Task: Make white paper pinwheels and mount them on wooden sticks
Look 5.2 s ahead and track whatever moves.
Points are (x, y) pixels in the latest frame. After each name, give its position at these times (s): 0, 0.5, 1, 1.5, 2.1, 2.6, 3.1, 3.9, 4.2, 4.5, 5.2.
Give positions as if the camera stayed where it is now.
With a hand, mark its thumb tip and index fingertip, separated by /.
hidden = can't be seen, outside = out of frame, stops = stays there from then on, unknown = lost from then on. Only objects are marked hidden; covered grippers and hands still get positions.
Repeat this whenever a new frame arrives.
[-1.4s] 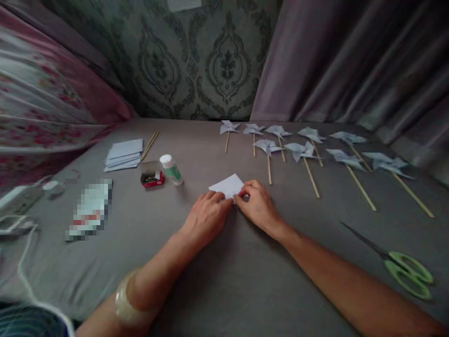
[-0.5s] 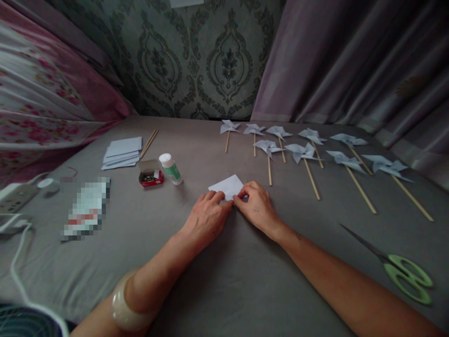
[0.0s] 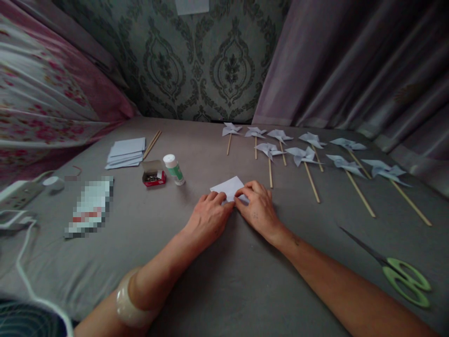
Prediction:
left hand: (227, 211)/(233, 207) (228, 213)/(233, 207) (232, 214)/(229, 215) (232, 215)/(226, 214) (218, 203)/(219, 205) (214, 194)/(221, 193) (223, 196)/(230, 193) (227, 205)/(233, 205) (228, 204)/(234, 203) stops
right hand: (238, 197)/(235, 197) (236, 201)/(231, 202) (239, 200)/(231, 201) (243, 194)/(233, 195) (259, 197)/(245, 186) (247, 205)/(241, 199) (244, 206)/(240, 207) (237, 207)/(237, 209) (238, 205)/(236, 208) (239, 201)/(238, 204) (241, 194)/(240, 200)

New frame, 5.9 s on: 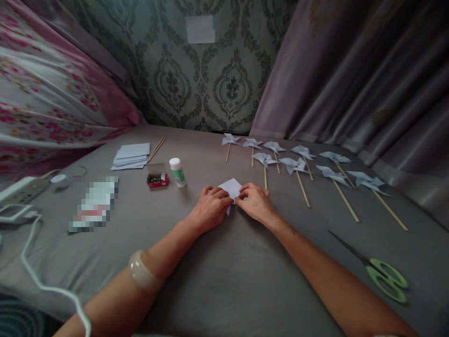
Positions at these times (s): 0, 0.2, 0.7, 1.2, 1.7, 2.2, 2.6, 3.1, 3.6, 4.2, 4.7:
left hand: (228, 205)/(234, 205) (228, 205)/(234, 204) (228, 205)/(234, 205) (227, 205)/(234, 204) (227, 205)/(233, 204) (227, 205)/(233, 205) (225, 202)/(230, 204) (222, 197)/(225, 199) (226, 200)/(222, 198) (220, 198)/(221, 197) (215, 191)/(219, 191)
right hand: (237, 197)/(237, 202) (237, 198)/(237, 201) (237, 198)/(237, 201) (238, 196)/(238, 200) (240, 202)/(231, 199) (240, 201)/(231, 199) (241, 200)/(230, 200) (237, 201)/(231, 196) (235, 201)/(229, 198) (247, 190)/(246, 192) (245, 201)/(237, 197)

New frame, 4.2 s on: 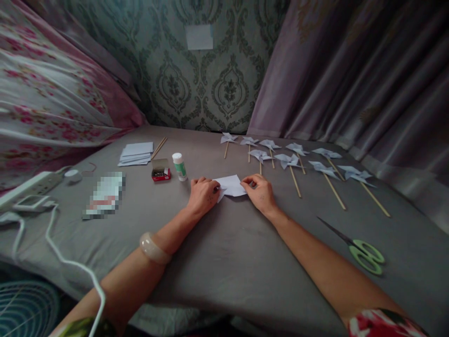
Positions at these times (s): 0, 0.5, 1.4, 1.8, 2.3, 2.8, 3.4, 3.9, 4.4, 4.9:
left hand: (218, 189)/(220, 190) (213, 183)/(217, 184) (224, 196)/(228, 201) (223, 199)/(226, 203) (224, 200)/(227, 205) (222, 201)/(226, 205) (223, 202)/(226, 206) (224, 203)/(229, 204) stops
right hand: (243, 182)/(242, 184) (241, 192)/(233, 188) (231, 199)/(234, 201) (234, 200)/(235, 201) (231, 202)/(232, 205) (234, 197)/(234, 201) (235, 194)/(235, 198) stops

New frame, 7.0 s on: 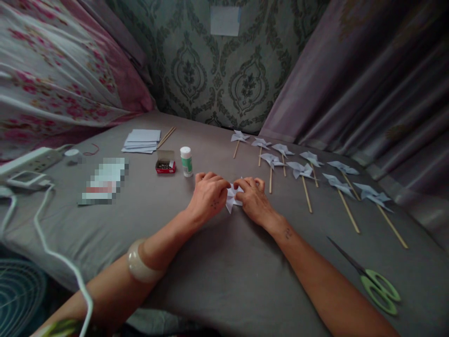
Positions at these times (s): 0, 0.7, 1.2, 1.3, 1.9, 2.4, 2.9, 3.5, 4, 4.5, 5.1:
white paper pinwheel without a stick: (232, 197) (235, 195) (233, 195) (232, 194) (236, 194) (236, 188) (232, 187) (236, 190) stops
left hand: (224, 188)/(230, 191) (220, 187)/(226, 189) (221, 190)/(225, 193) (224, 191)/(223, 193) (225, 194)/(223, 196) (222, 184)/(223, 185) (219, 178)/(221, 179) (228, 182)/(231, 176) (231, 204)/(234, 207) (230, 207)/(234, 209) (234, 209)/(232, 212)
right hand: (238, 195)/(233, 202) (251, 194)/(239, 194) (242, 199)/(233, 201) (242, 199)/(232, 201) (251, 191)/(243, 187) (262, 190)/(248, 181) (245, 198)/(241, 198) (238, 204)/(238, 204) (236, 205)/(239, 207) (237, 200)/(239, 203) (239, 195)/(241, 200)

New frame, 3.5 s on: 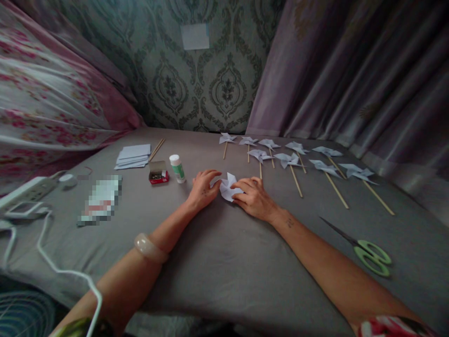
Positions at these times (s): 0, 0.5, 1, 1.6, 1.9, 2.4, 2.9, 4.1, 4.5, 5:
left hand: (219, 182)/(222, 176) (225, 201)/(229, 204) (225, 205)/(229, 206) (228, 205)/(227, 209) (228, 205)/(228, 208) stops
right hand: (232, 201)/(232, 201) (231, 202)/(233, 204) (231, 198)/(233, 200) (232, 192)/(235, 197) (232, 192)/(234, 195) (231, 191)/(233, 194) (232, 192)/(234, 194) (231, 191)/(234, 194) (238, 188)/(235, 188) (236, 196)/(228, 193)

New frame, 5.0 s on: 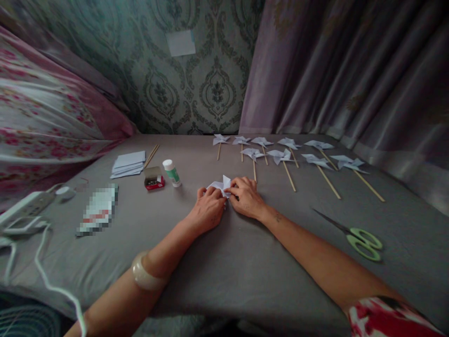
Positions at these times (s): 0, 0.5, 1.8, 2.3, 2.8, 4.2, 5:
left hand: (223, 206)/(226, 206) (224, 204)/(225, 207) (170, 161)/(176, 162) (108, 157)/(119, 157) (138, 173)/(143, 172) (153, 184)/(158, 185) (153, 180)/(156, 183)

